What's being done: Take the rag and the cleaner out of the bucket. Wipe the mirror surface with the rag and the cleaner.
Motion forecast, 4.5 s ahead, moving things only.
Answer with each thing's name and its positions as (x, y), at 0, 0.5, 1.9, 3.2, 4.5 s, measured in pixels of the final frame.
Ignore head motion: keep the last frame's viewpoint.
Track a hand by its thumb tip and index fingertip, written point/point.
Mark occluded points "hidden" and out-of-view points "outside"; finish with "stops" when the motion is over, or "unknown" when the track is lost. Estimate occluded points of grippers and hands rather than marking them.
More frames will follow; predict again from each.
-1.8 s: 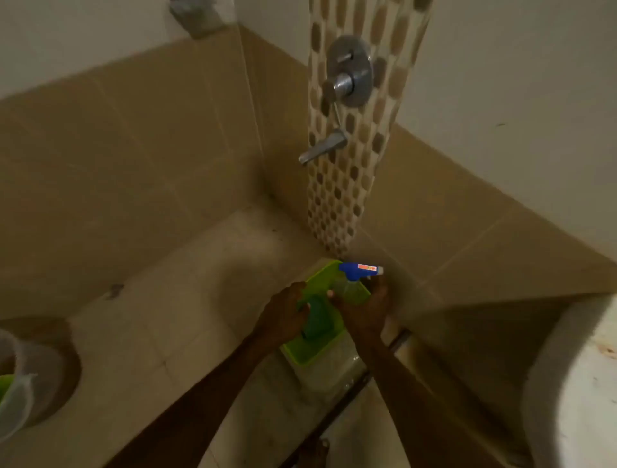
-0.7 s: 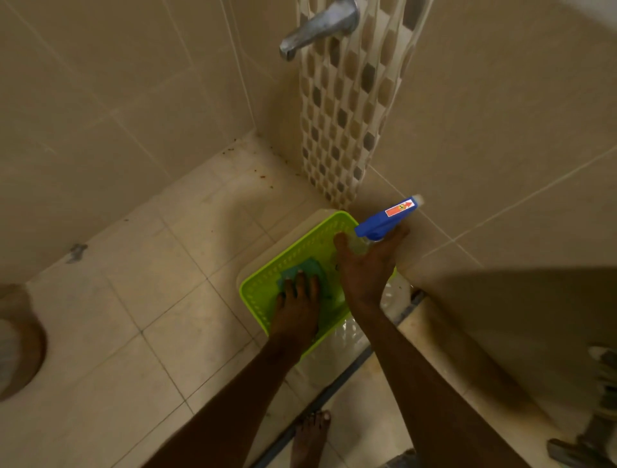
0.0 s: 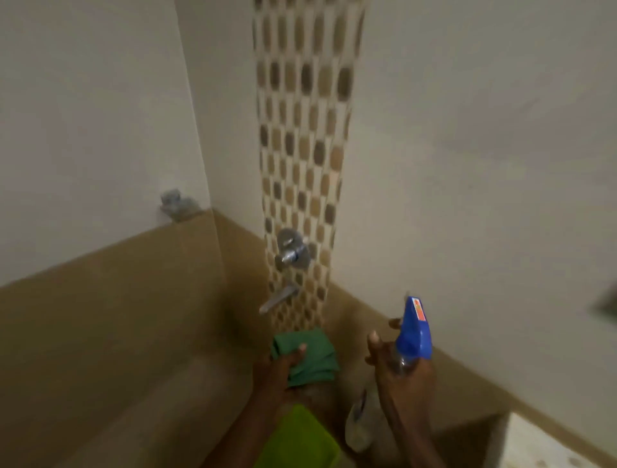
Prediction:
green rag: (306, 357) (586, 20) hidden hidden outside
clear spray bottle with blue nozzle: (388, 384) hidden hidden hidden outside
left hand: (307, 351)/(303, 347) outside unknown

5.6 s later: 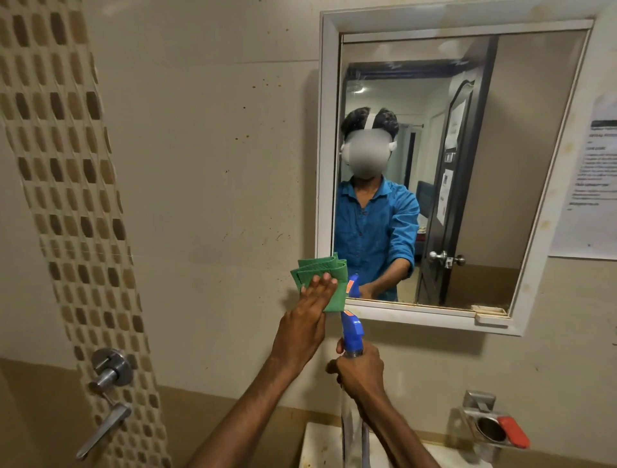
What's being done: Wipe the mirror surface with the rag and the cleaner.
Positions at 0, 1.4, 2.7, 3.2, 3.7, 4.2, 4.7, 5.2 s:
green rag: (321, 281) (327, 21) (465, 10) (547, 1) outside (610, 23) (589, 69) (581, 100)
clear spray bottle with blue nozzle: (354, 400) (424, 135) (561, 134) outside outside outside (616, 232) (616, 262)
left hand: (319, 308)/(331, 276) (355, 19)/(348, 18) (504, 12)/(488, 10) (584, 16)/outside outside (594, 61)/outside (584, 95)/(616, 62) (576, 124)/(607, 93)
right hand: (330, 368)/(337, 354) (385, 81)/(387, 69) (533, 88)/(540, 71) (607, 79)/(604, 71) (611, 102)/outside (602, 140)/(605, 132) (580, 176)/(579, 171) (574, 207)/(581, 200)

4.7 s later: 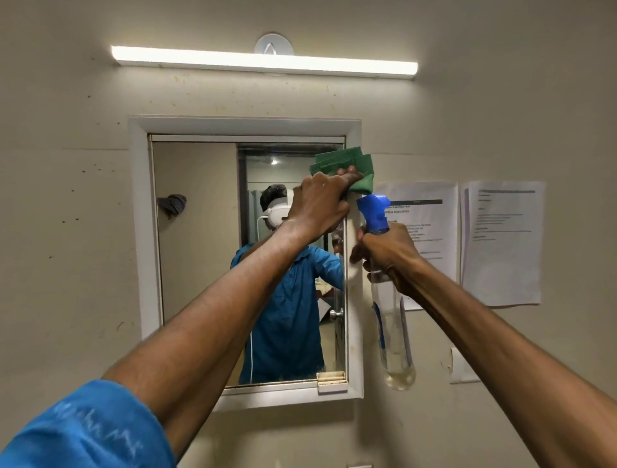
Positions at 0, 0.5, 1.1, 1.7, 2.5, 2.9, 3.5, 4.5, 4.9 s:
green rag: (343, 170) (343, 192) (344, 245) (344, 282) (346, 327) (349, 361) (352, 372) (142, 410) (147, 407)
clear spray bottle with blue nozzle: (387, 294) (391, 320) (385, 374) (386, 415) outside outside outside outside outside
left hand: (344, 188)/(360, 166) (343, 210)/(359, 187) (346, 265)/(358, 240) (344, 302)/(359, 274) (348, 348)/(362, 322) (347, 385)/(364, 357) (347, 402)/(364, 381) (158, 411)/(143, 402) (172, 416)/(165, 394)
right hand: (355, 249)/(357, 245) (358, 275)/(362, 269) (355, 325)/(358, 316) (356, 363)/(360, 355) (353, 423)/(358, 411) (355, 465)/(356, 438) outside (215, 451)/(227, 433) (198, 453)/(197, 454)

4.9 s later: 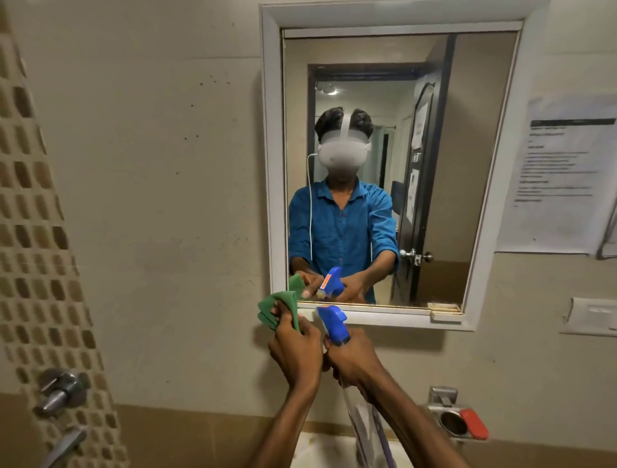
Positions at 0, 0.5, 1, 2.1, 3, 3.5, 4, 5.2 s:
green rag: (279, 310) (294, 310) (327, 311) (423, 313) (451, 327) (323, 223) (277, 55) (327, 56)
clear spray bottle with blue nozzle: (357, 398) (373, 398) (415, 404) (495, 419) (517, 416) (497, 325) (358, 187) (446, 166)
left hand: (301, 320)/(291, 302) (321, 320)/(304, 300) (355, 319)/(332, 298) (453, 322)/(433, 305) (453, 319)/(446, 319) (324, 213)/(325, 215) (298, 51)/(279, 28) (364, 51)/(344, 35)
right hand: (327, 353)/(325, 354) (346, 364)/(348, 353) (385, 368)/(386, 355) (468, 375)/(472, 376) (492, 377)/(493, 357) (445, 274)/(455, 268) (328, 131)/(321, 116) (412, 117)/(413, 106)

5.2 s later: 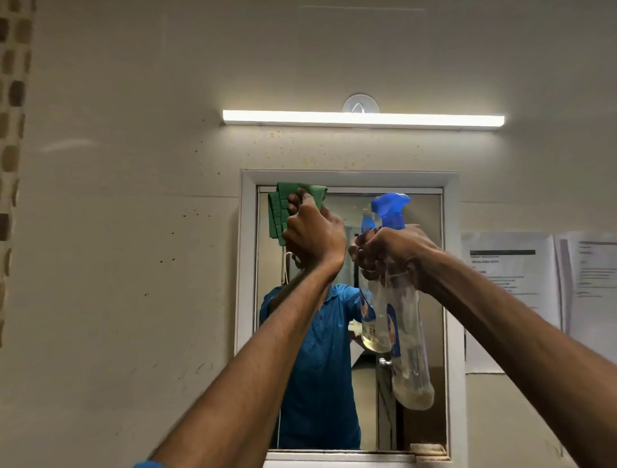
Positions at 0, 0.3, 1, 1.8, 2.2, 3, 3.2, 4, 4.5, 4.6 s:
green rag: (294, 207) (323, 207) (395, 204) (429, 207) (426, 230) (427, 282) (427, 293) (428, 369) (428, 419) (425, 428)
clear spray bottle with blue nozzle: (402, 303) (438, 301) (500, 311) (488, 348) (491, 385) outside outside outside outside outside
left hand: (324, 206)/(308, 193) (353, 208)/(338, 193) (425, 214)/(412, 193) (434, 223)/(448, 207) (434, 243)/(448, 228) (440, 302)/(453, 280) (441, 317)/(452, 292) (441, 408)/(456, 372) (445, 466)/(462, 431) outside/(463, 442)
right hand: (367, 259)/(367, 249) (404, 254)/(401, 248) (455, 261)/(454, 255) (449, 297)/(448, 289) (442, 318)/(444, 317) (449, 406)/(452, 391) (453, 419)/(455, 400) (473, 454)/(467, 426) (469, 467)/(465, 443) outside/(464, 444)

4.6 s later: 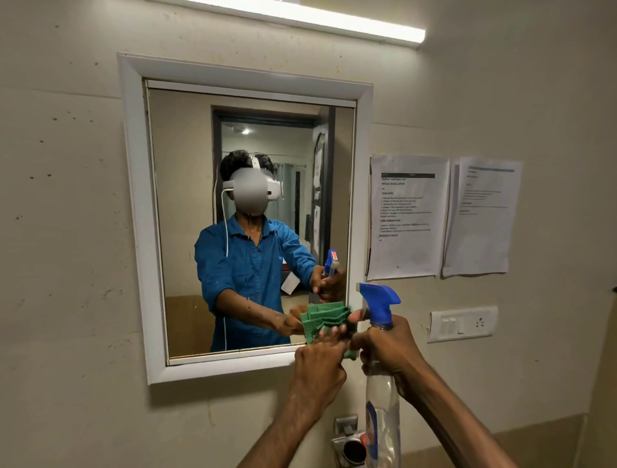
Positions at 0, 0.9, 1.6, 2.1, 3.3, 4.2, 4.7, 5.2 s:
green rag: (327, 321) (307, 104) (300, 138) (299, 167) (308, 247) (311, 336) (292, 248) (258, 117)
clear spray bottle with blue nozzle: (382, 388) (346, 275) (333, 270) (330, 298) (330, 380) (351, 438) (339, 367) (293, 270)
left hand: (338, 354)/(355, 328) (301, 128)/(319, 85) (303, 160)/(322, 134) (302, 184)/(319, 159) (312, 271)/(327, 245) (309, 363)/(330, 330) (287, 245)/(293, 234) (257, 143)/(277, 116)
right hand: (355, 344)/(352, 327) (311, 222)/(315, 213) (310, 216)/(313, 216) (304, 243)/(311, 244) (311, 324)/(314, 319) (328, 402)/(333, 377) (311, 330)/(314, 309) (267, 212)/(266, 209)

